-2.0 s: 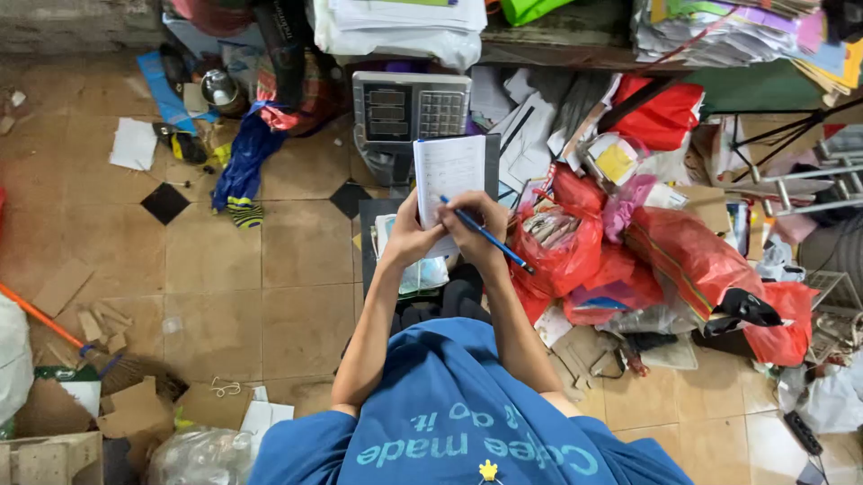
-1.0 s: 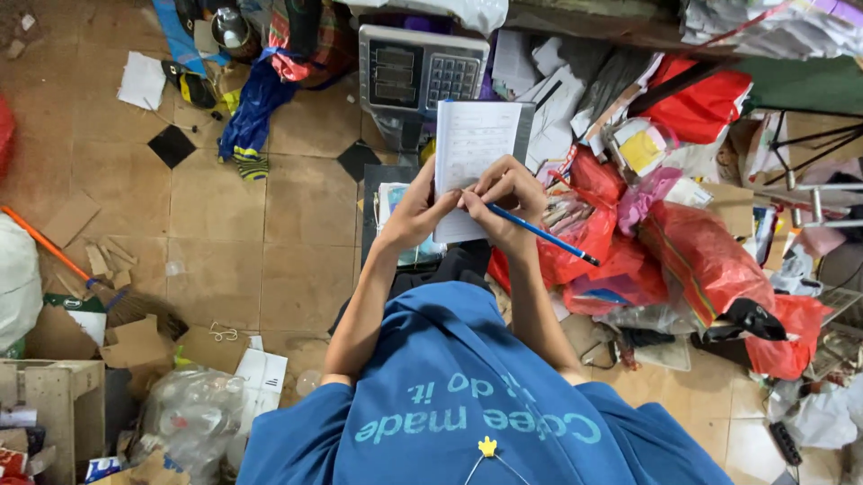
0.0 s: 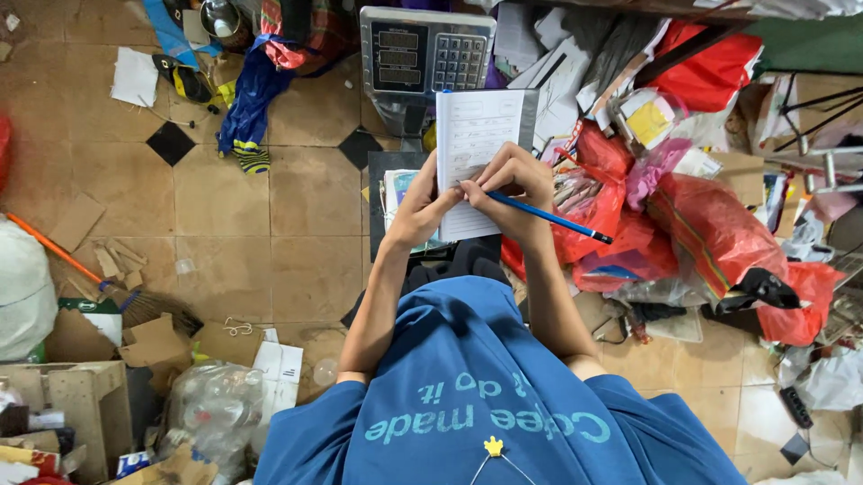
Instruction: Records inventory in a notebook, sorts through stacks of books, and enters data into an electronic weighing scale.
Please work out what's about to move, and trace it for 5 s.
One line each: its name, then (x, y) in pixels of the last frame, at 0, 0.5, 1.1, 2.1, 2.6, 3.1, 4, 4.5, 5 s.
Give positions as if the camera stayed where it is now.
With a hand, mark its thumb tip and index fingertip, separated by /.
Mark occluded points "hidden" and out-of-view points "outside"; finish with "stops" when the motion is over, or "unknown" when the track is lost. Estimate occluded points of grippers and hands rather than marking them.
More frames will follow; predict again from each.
blue pencil: (539, 213) (536, 206) (539, 206) (540, 203) (547, 205) (547, 205) (548, 209) (555, 212) (558, 204)
right hand: (465, 182)/(487, 188) (462, 179)/(485, 185) (466, 177)/(487, 186) (474, 170)/(496, 180) (478, 171)/(500, 181) (478, 171)/(503, 183) (480, 169)/(505, 185) (487, 170)/(509, 188) (489, 170)/(513, 186)

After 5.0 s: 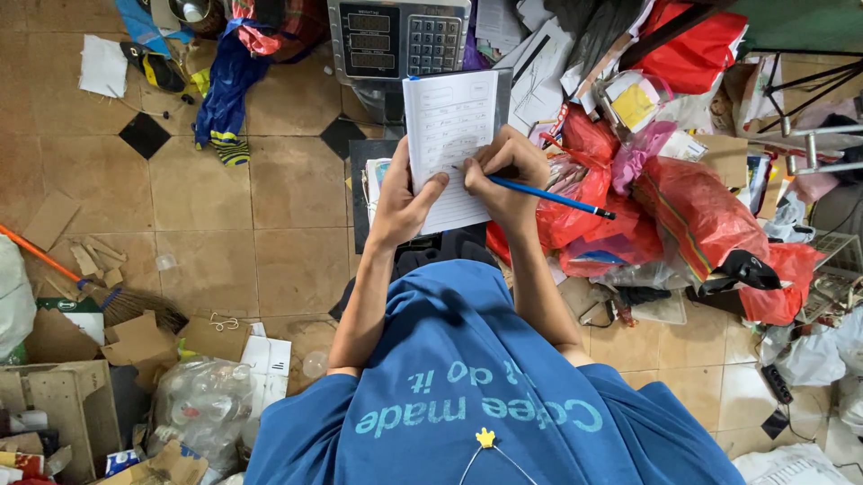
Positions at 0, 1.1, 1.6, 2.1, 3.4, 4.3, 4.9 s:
black pocket notebook: (452, 145) (441, 143) (434, 145) (430, 148) (445, 110) (454, 105) (463, 106)
blue pencil: (539, 193) (541, 203) (528, 211) (535, 206) (561, 119) (569, 116) (585, 117)
left hand: (445, 177)/(435, 135) (454, 173)/(445, 150) (449, 174)/(439, 153) (445, 179)/(434, 152) (466, 133)/(448, 114) (477, 129)/(458, 108) (483, 130)/(466, 109)
right hand: (468, 159)/(493, 175) (477, 160)/(495, 176) (462, 171)/(484, 176) (464, 171)/(488, 176) (473, 112)/(503, 110) (481, 106)/(513, 108) (496, 100)/(530, 108)

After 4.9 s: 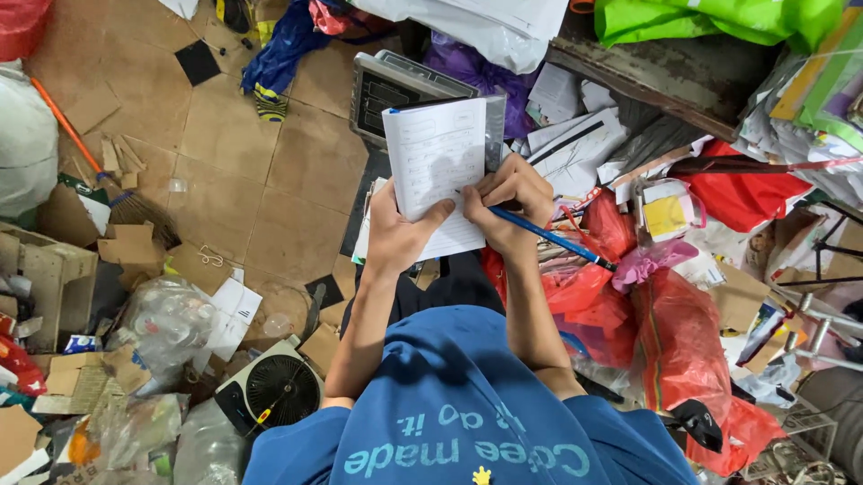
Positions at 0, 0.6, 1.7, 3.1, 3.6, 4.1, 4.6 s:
black pocket notebook: (440, 172) (471, 183) (521, 272) (534, 291) stops
blue pencil: (542, 233) (568, 254) (515, 401) (521, 424) (523, 422) (516, 417) (523, 423)
left hand: (450, 202)/(442, 176) (476, 216)/(471, 188) (497, 296)/(515, 274) (509, 313)/(535, 287) (505, 308)/(532, 284) stops
right hand: (466, 183)/(493, 205) (501, 198)/(524, 224) (532, 314)/(524, 341) (544, 339)/(535, 364) (543, 335)/(532, 361) (539, 333)/(528, 358) (540, 340)/(526, 365)

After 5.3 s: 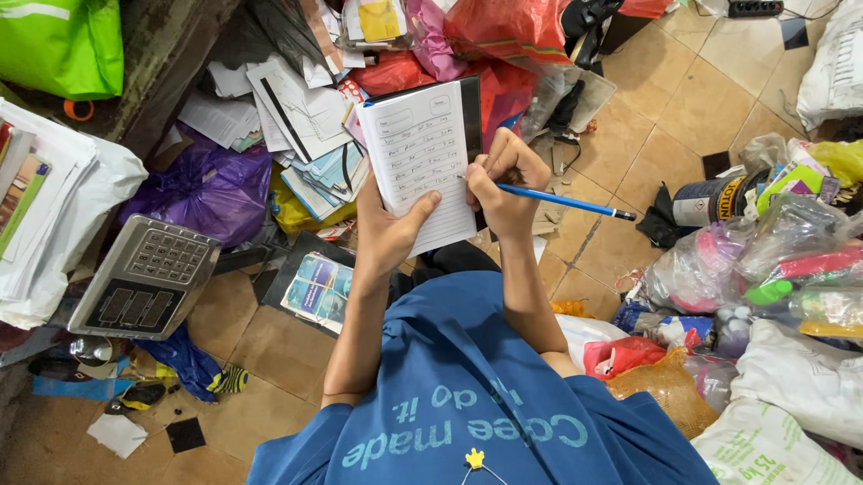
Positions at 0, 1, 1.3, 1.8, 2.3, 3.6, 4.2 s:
black pocket notebook: (422, 163) (421, 165) (417, 168) (400, 174) (369, 311) (341, 437) (368, 378)
blue pencil: (556, 199) (553, 197) (556, 183) (532, 141) (433, 263) (409, 481) (440, 413)
left hand: (437, 194)/(417, 156) (435, 195)/(420, 165) (434, 197)/(416, 168) (414, 195)/(391, 173) (384, 304)/(363, 299) (334, 442)/(327, 394) (340, 406)/(336, 349)
right hand: (474, 162)/(495, 182) (476, 158)/(497, 179) (478, 159)/(503, 175) (441, 135)/(466, 145) (370, 274)/(385, 260) (361, 481)/(370, 465) (392, 411)/(409, 382)

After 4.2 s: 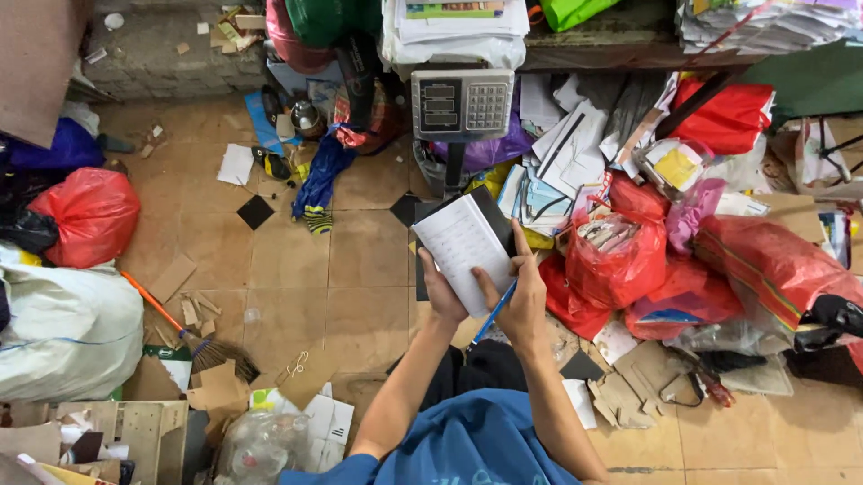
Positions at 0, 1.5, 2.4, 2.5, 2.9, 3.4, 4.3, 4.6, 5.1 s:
black pocket notebook: (469, 251) (648, 176) (536, 171) (531, 171) (510, 174) (503, 150) (580, 77) (574, 69) hidden
blue pencil: (495, 311) (670, 237) (649, 198) (635, 200) (516, 174) hidden hidden hidden hidden
left hand: (417, 252)/(457, 227) (568, 197)/(535, 177) (494, 197)/(520, 188) (493, 196)/(518, 186) (496, 185)/(508, 174) (502, 167)/(500, 161) (518, 189)/(510, 190) (510, 232)/(501, 229) (443, 288)/(434, 289)
right hand: (475, 271)/(512, 268) (628, 198)/(672, 197) (642, 161)/(642, 154) (623, 153)/(625, 155) (528, 153)/(509, 140) (540, 178)/(535, 168) (557, 119)/(571, 110) (553, 105)/(565, 106) (513, 224)/(530, 222)

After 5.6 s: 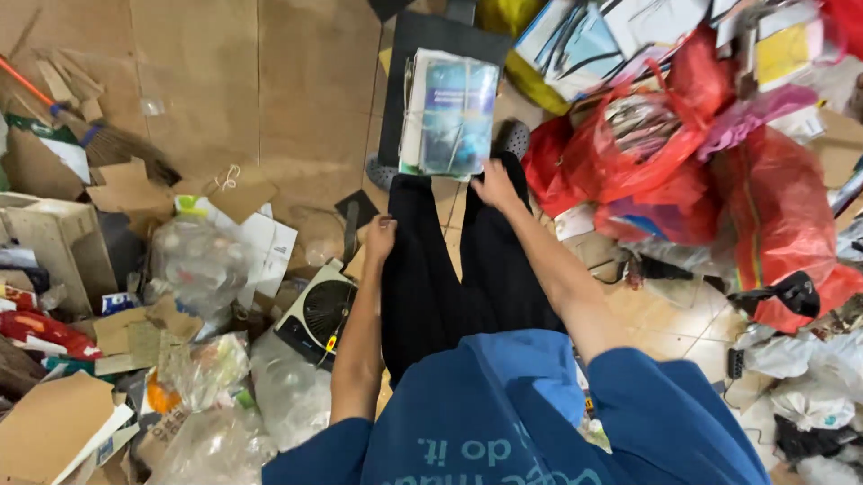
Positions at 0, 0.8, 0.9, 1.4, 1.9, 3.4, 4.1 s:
tied bundle of books with blue cover: (449, 115) (413, 128) (414, 131) (454, 173) (444, 185) hidden hidden
left hand: (395, 219)/(388, 213) (388, 207)/(393, 206) (376, 198)/(390, 197) (385, 175)/(419, 175) (375, 204)/(402, 192) unknown
right hand: (471, 182)/(480, 155) (425, 131)/(423, 126) (426, 132)/(424, 128) (434, 187)/(449, 186) (439, 200)/(460, 202) unknown

